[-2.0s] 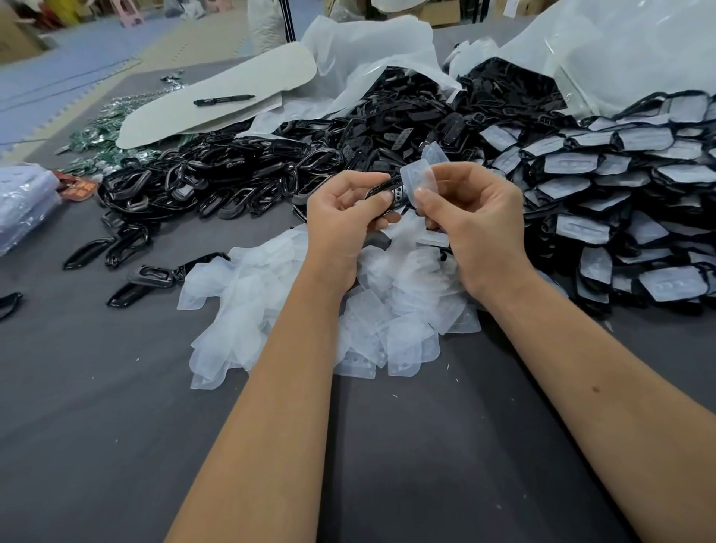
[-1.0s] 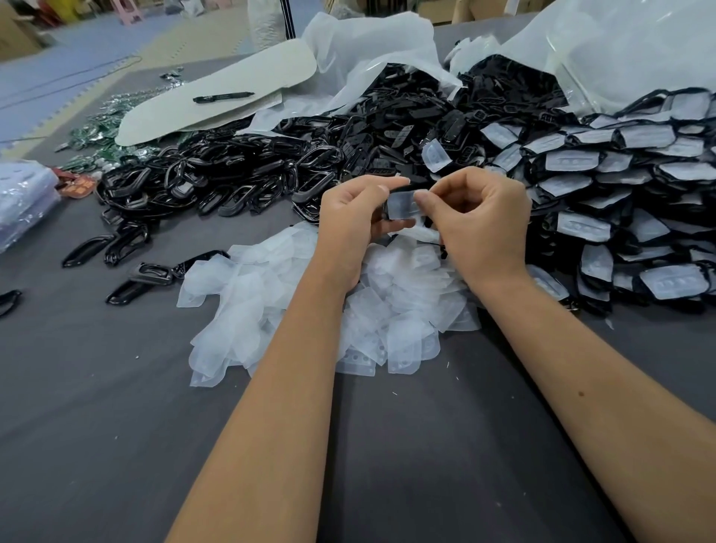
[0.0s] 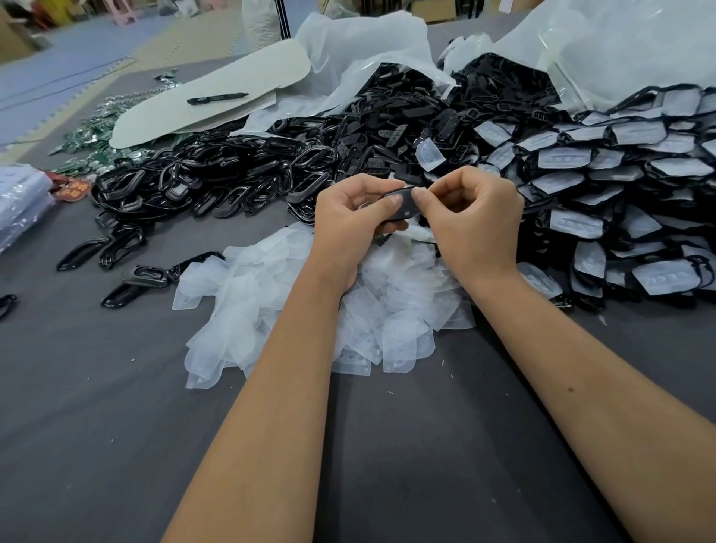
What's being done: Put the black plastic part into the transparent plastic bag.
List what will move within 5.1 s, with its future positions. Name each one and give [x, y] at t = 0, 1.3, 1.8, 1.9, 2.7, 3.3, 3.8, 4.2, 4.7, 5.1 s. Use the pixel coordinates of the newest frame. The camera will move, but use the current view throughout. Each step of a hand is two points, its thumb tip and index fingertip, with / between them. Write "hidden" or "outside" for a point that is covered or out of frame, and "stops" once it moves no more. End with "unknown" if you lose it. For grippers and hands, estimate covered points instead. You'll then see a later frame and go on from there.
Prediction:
black plastic key fob shell: [403, 203] [404, 200] [406, 202] [405, 202] [407, 202] [404, 206] [391, 206] [398, 178] [394, 177] [398, 183]
left hand: [395, 204]/[399, 193] [400, 207]/[401, 191] [393, 205]/[402, 191] [391, 206]/[403, 192] [396, 197]/[404, 193] [397, 211]/[399, 198] [380, 208]/[389, 200] [378, 181]/[394, 187] [382, 184]/[391, 187] [384, 184]/[391, 193]
right hand: [419, 184]/[428, 198] [413, 198]/[414, 195] [423, 194]/[415, 195] [423, 194]/[415, 195] [424, 194]/[419, 198] [423, 205]/[411, 190] [395, 213]/[394, 195] [413, 192]/[405, 191] [417, 198]/[408, 182] [415, 202]/[420, 169]

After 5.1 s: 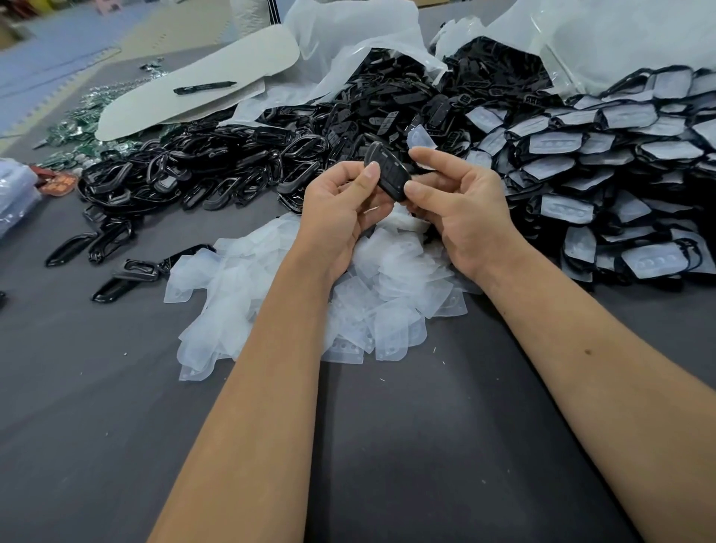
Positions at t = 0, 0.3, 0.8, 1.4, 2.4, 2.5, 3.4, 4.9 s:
black plastic key fob shell: [388, 171] [385, 173] [387, 177] [520, 95] hidden hidden hidden hidden
black plastic key fob shell: hidden hidden hidden hidden [325, 181] [324, 182] [342, 176] [389, 194]
small black button insert: hidden hidden hidden hidden hidden hidden [413, 162] [394, 195]
left hand: [374, 172]/[382, 181] [372, 172]/[381, 178] [375, 171]/[384, 180] [490, 124]/[496, 87] [336, 193]/[320, 182] [334, 200]/[326, 184] [344, 169]/[352, 179] [375, 199]/[389, 183]
right hand: [406, 190]/[410, 157] [404, 185]/[405, 161] [401, 195]/[403, 170] [559, 102]/[546, 86] [419, 161]/[402, 154] [418, 165]/[402, 156] [413, 178]/[425, 146] [412, 185]/[406, 180]

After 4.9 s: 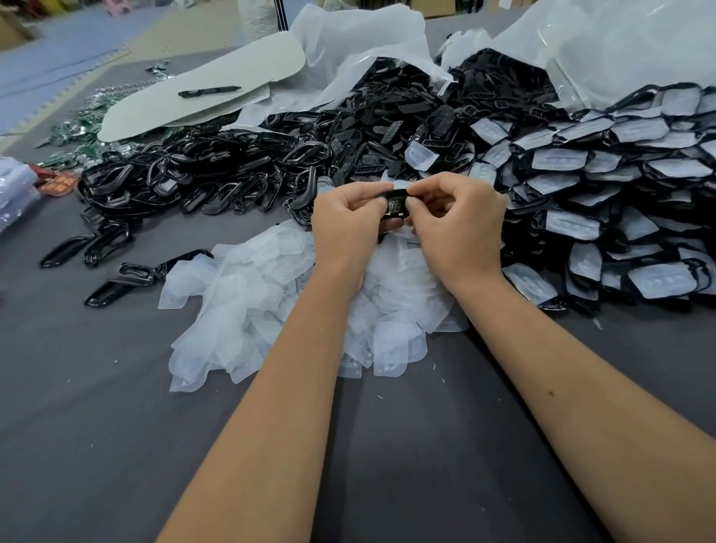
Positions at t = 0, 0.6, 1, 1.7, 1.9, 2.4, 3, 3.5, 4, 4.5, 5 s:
black plastic key fob shell: [392, 204] [396, 195] [341, 169] [347, 174] [362, 179] [384, 195] [387, 197] [390, 196] stops
small black button insert: [396, 205] [399, 198] [349, 170] [354, 176] [371, 180] [390, 198] [394, 198] [394, 197] hidden hidden hidden
translucent plastic sleeve: hidden hidden hidden [363, 264] [420, 179] [413, 176] [414, 173] [402, 166] [393, 202] stops
left hand: [377, 209]/[392, 192] [395, 205]/[395, 190] [339, 180]/[333, 167] [344, 185]/[338, 174] [358, 190]/[354, 178] [379, 203]/[379, 186] [379, 205]/[380, 187] [377, 205]/[381, 188] [366, 193]/[390, 188] [383, 199]/[389, 188] [386, 206]/[390, 184]
right hand: [414, 195]/[409, 191] [412, 196]/[422, 193] [339, 286]/[354, 266] [354, 254]/[364, 250] [404, 189]/[414, 184] [407, 185]/[429, 182] [425, 178]/[412, 172] [423, 171]/[421, 174] [406, 191]/[417, 190] [413, 185]/[421, 196] [410, 188]/[428, 195]

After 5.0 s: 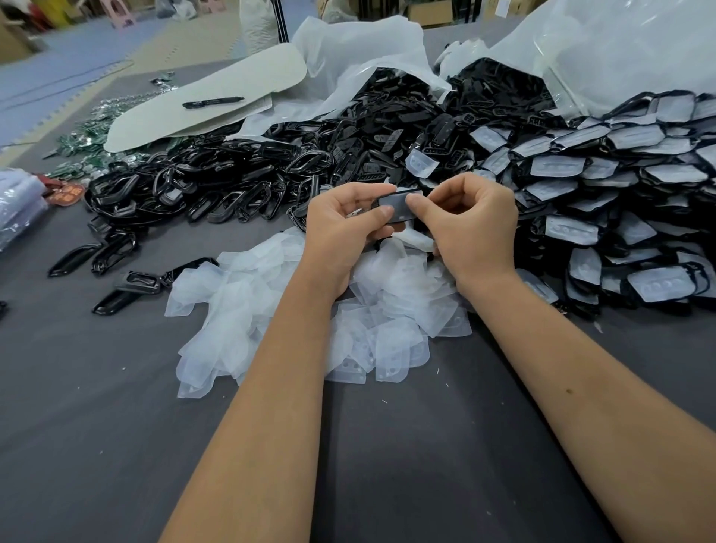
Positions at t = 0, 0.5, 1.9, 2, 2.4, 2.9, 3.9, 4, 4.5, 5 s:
black plastic key fob shell: [396, 206] [398, 202] [401, 207] [400, 207] [400, 205] [386, 175] [391, 183] [391, 183] [388, 184] [398, 179]
small black button insert: hidden hidden hidden hidden hidden [386, 176] [393, 186] [393, 185] [390, 186] [400, 181]
left hand: [388, 214]/[392, 193] [395, 209]/[393, 193] [397, 207]/[394, 196] [398, 210]/[395, 196] [392, 209]/[394, 196] [358, 167]/[388, 187] [378, 193]/[384, 196] [378, 192]/[384, 195] [376, 191]/[381, 195] [386, 188]/[393, 186]
right hand: [411, 196]/[429, 203] [407, 194]/[415, 194] [419, 198]/[415, 203] [421, 199]/[417, 207] [416, 195]/[414, 190] [400, 191]/[400, 194] [407, 208]/[413, 182] [405, 207]/[420, 182] [402, 207]/[415, 188] [414, 196]/[420, 173]

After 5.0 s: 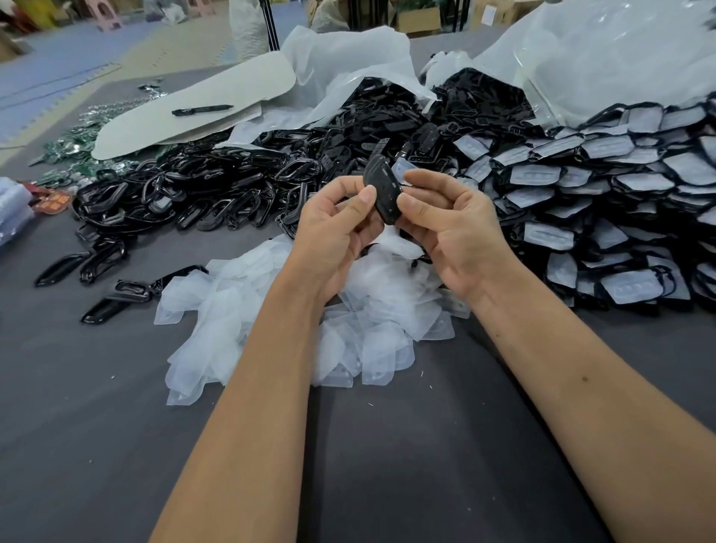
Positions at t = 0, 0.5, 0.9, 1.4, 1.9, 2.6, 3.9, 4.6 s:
black plastic key fob shell: [383, 188] [555, 127] hidden hidden hidden hidden hidden hidden
black plastic key fob shell: hidden hidden hidden hidden [291, 209] [341, 187] [372, 219] [375, 223]
small black button insert: hidden hidden hidden hidden hidden [374, 192] [406, 193] [379, 223]
left hand: [372, 197]/[378, 195] [520, 168]/[516, 128] [535, 175]/[547, 143] [328, 208]/[338, 191] [292, 214]/[280, 219] [332, 199]/[336, 187] [350, 236]/[366, 208] [359, 227]/[374, 210]
right hand: [399, 204]/[404, 183] [599, 137]/[582, 117] [629, 135]/[589, 125] [367, 191]/[351, 193] [331, 200]/[326, 185] [371, 186]/[376, 185] [407, 188]/[400, 181] [388, 217]/[392, 211]

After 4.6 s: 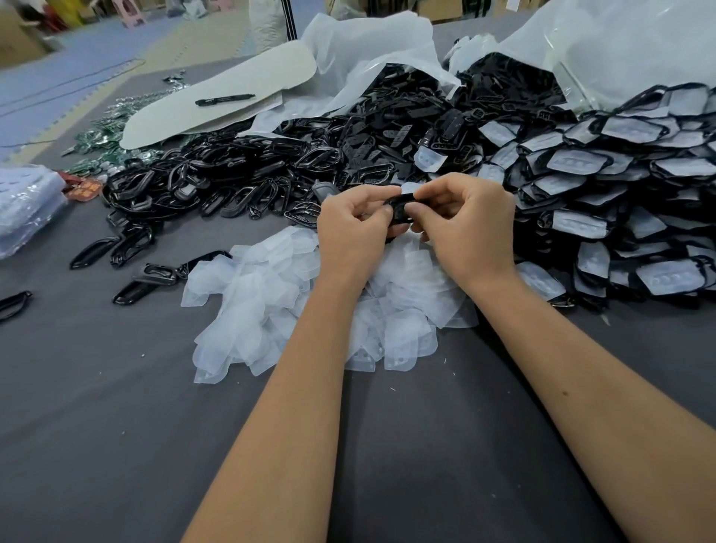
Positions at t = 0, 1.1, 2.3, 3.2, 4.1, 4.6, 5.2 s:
black plastic key fob shell: [397, 209] [406, 202] [343, 181] [379, 188] [391, 199] [391, 199] [397, 200]
small black button insert: [402, 209] [407, 205] [350, 182] [386, 189] [399, 200] stops
translucent plastic sleeve: hidden hidden [393, 215] [412, 202] [443, 180] [431, 181] [419, 176]
left hand: [381, 214]/[396, 197] [398, 210]/[396, 199] [336, 191]/[332, 182] [366, 202]/[367, 188] [381, 210]/[378, 196] [383, 207]/[379, 194] [383, 212]/[388, 193]
right hand: [411, 203]/[416, 197] [408, 205]/[428, 211] [388, 224]/[387, 191] [419, 201]/[410, 190] [448, 177]/[455, 160] [436, 182]/[449, 171] [428, 173]/[431, 181]

